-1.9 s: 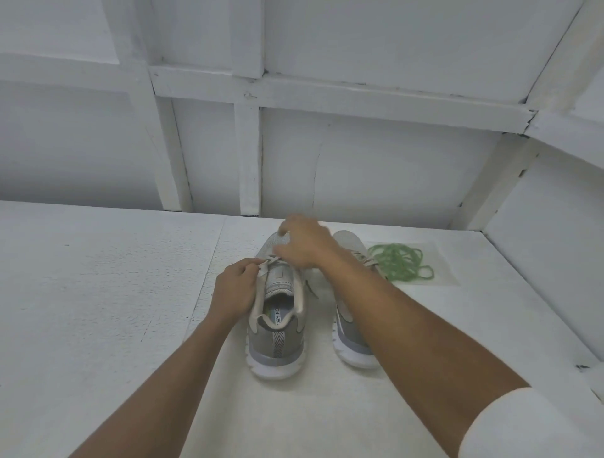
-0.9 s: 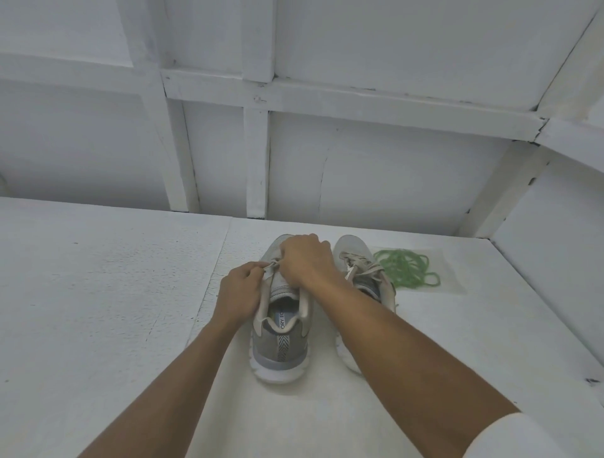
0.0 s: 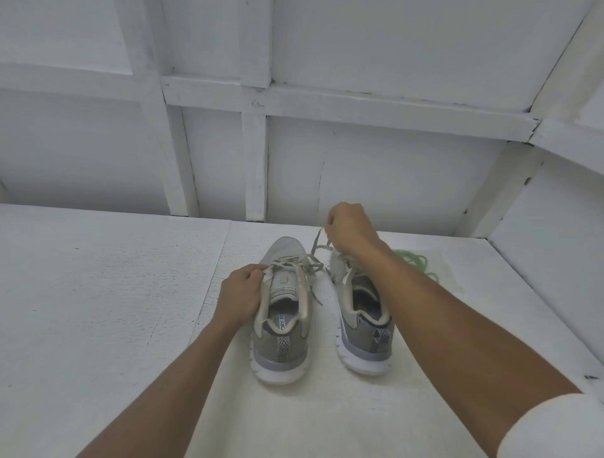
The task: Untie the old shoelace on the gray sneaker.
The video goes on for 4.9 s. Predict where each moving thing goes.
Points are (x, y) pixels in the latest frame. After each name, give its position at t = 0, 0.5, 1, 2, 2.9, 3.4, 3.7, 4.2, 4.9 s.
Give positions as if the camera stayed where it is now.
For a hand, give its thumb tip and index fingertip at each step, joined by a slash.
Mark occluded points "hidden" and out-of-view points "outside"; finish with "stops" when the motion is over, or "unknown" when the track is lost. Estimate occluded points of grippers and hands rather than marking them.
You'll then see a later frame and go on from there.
beige shoelace: (310, 255) (296, 261) (292, 260) (271, 256) (286, 259) (280, 253) (252, 253) (281, 261) (275, 263)
left hand: (258, 270)/(274, 268) (284, 256)/(288, 257) (272, 248)/(270, 251) (259, 223)/(251, 212) (287, 248)/(287, 236) (267, 233)/(269, 235) (239, 218)/(241, 219) (279, 256)/(269, 261) (260, 262)/(273, 265)
right hand: (338, 228)/(332, 231) (296, 268)/(300, 277) (317, 271)/(315, 268) (317, 272)/(314, 268) (317, 272)/(314, 269) (317, 271)/(313, 268) (315, 272)/(312, 267) (297, 255)/(295, 248) (289, 257)/(289, 250)

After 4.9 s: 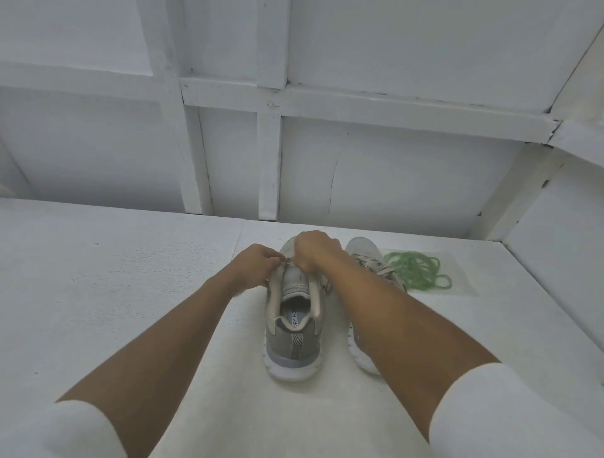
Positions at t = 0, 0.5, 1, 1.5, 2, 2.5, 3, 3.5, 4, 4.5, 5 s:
beige shoelace: (288, 262) (286, 262) (305, 258) (312, 248) (295, 262) (298, 260) (315, 251) (331, 246) (305, 261) (307, 258) (318, 260)
left hand: (274, 261)/(286, 264) (272, 264)/(288, 267) (272, 263)/(286, 266) (271, 263)/(285, 265) (272, 263)/(287, 265) (273, 263)/(287, 265) (272, 263)/(286, 264) (273, 263)/(288, 265) (301, 259)/(300, 260) (291, 250)/(284, 252) (311, 261)/(301, 260)
right hand: (302, 256)/(302, 250) (293, 261)/(296, 253) (317, 244)/(317, 224) (342, 224)/(344, 218) (304, 256)/(300, 259) (301, 252)/(300, 240) (332, 234)/(336, 239) (356, 207)/(356, 211) (304, 269)/(316, 277) (324, 273)/(329, 263) (327, 271)/(326, 266)

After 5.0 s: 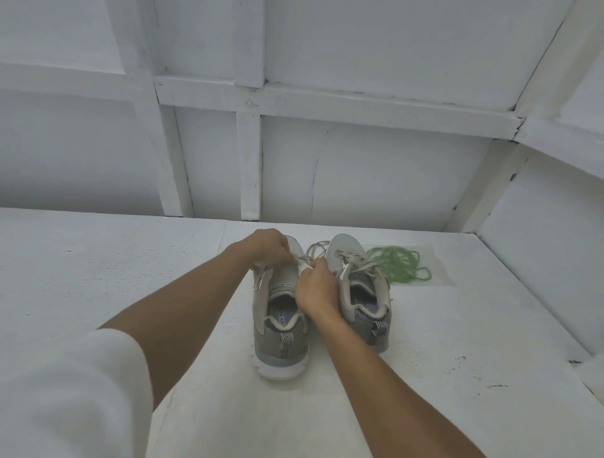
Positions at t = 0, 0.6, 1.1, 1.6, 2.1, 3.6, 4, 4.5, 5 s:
beige shoelace: (302, 258) (295, 258) (304, 259) (271, 254) (268, 242) (249, 256) (284, 257) (280, 258) (303, 251)
left hand: (295, 259)/(286, 259) (276, 252)/(270, 257) (290, 261)/(282, 256) (266, 227)/(261, 214) (246, 215)/(234, 214) (231, 247)/(223, 245) (280, 250)/(263, 263) (267, 261)/(262, 260) (267, 262)/(262, 264)
right hand: (312, 269)/(311, 263) (313, 269)/(311, 263) (314, 269)/(311, 264) (316, 269)/(312, 267) (315, 268)/(311, 265) (310, 268)/(312, 263) (304, 244)/(299, 245) (298, 256)/(296, 254) (320, 224)/(309, 211)

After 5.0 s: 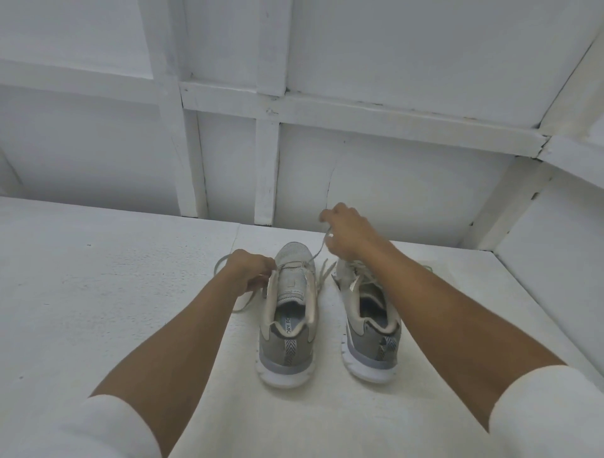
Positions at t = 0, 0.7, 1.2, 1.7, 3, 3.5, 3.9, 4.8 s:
beige shoelace: (314, 259) (320, 267) (321, 255) (322, 247) (326, 244) (349, 230) (368, 176) (353, 221)
gray sneaker: (289, 319) (288, 317) (287, 318) (287, 318) (289, 317) (309, 321) stops
left hand: (277, 268)/(273, 269) (277, 269)/(274, 268) (277, 270)/(272, 270) (277, 271)/(272, 270) (276, 270)/(271, 270) (306, 214)/(291, 222) (345, 175)/(356, 204) (348, 169)/(353, 196)
right hand: (333, 233)/(322, 219) (320, 243)/(308, 226) (341, 228)/(325, 209) (354, 217)/(340, 210) (361, 208)/(351, 203) (358, 176)/(356, 182) (377, 168)/(375, 174) (367, 242)/(359, 258)

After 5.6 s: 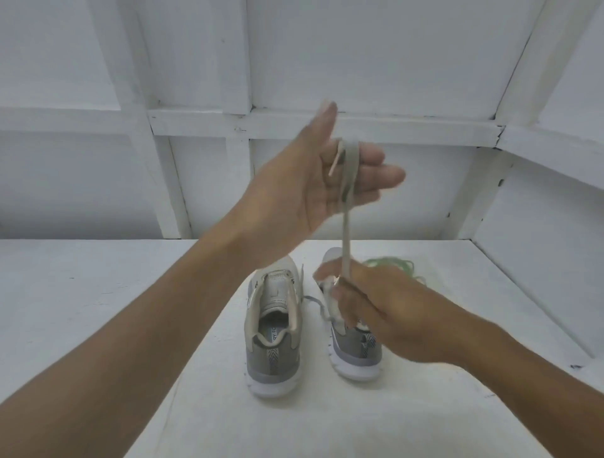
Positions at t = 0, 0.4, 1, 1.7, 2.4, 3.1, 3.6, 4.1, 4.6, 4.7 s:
beige shoelace: (347, 184) (339, 194) hidden (345, 248) (336, 235) (413, 265) (418, 336) hidden hidden hidden
left hand: (337, 120)/(385, 174) (316, 119)/(377, 181) (316, 142)/(354, 201) (352, 198)/(357, 278) (360, 216)/(349, 255) (347, 269)/(341, 253) (353, 297)/(331, 285) (342, 295)/(332, 285) (343, 304)/(320, 290) (339, 298)/(318, 292)
right hand: (326, 288)/(318, 304) (339, 258)/(331, 267) (332, 285)/(320, 295) (364, 220)/(354, 225) (358, 238)/(346, 245) (422, 251)/(413, 247) (419, 325)/(414, 329) (366, 294)/(369, 280) (367, 305)/(368, 285) (362, 297)/(361, 274)

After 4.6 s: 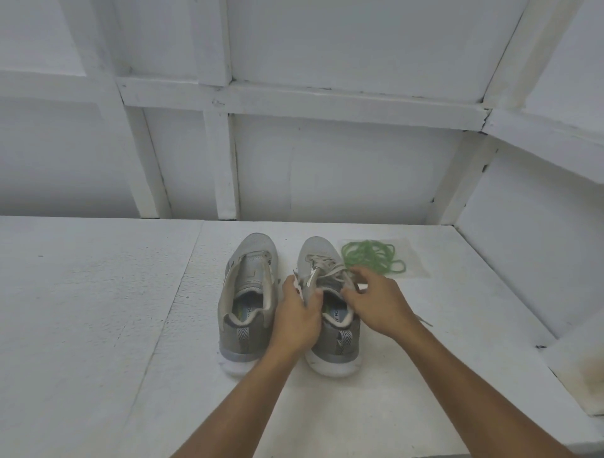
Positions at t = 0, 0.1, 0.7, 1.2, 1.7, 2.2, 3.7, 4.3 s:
beige shoelace: (325, 269) (325, 269) (316, 266) (311, 263) (312, 265) (322, 263) hidden (313, 266)
left hand: (318, 285)/(298, 271) (315, 279)/(295, 273) (306, 274)/(310, 291) (303, 276)/(308, 292) (303, 275)/(307, 292) (305, 276)/(308, 291) (343, 272)/(345, 271) (290, 231)/(299, 230)
right hand: (343, 287)/(346, 266) (338, 278)/(338, 255) (324, 271)/(326, 272) (320, 269)/(323, 269) (317, 275)/(315, 267) (343, 252)/(344, 252) (360, 280)/(359, 302) (362, 284)/(364, 305)

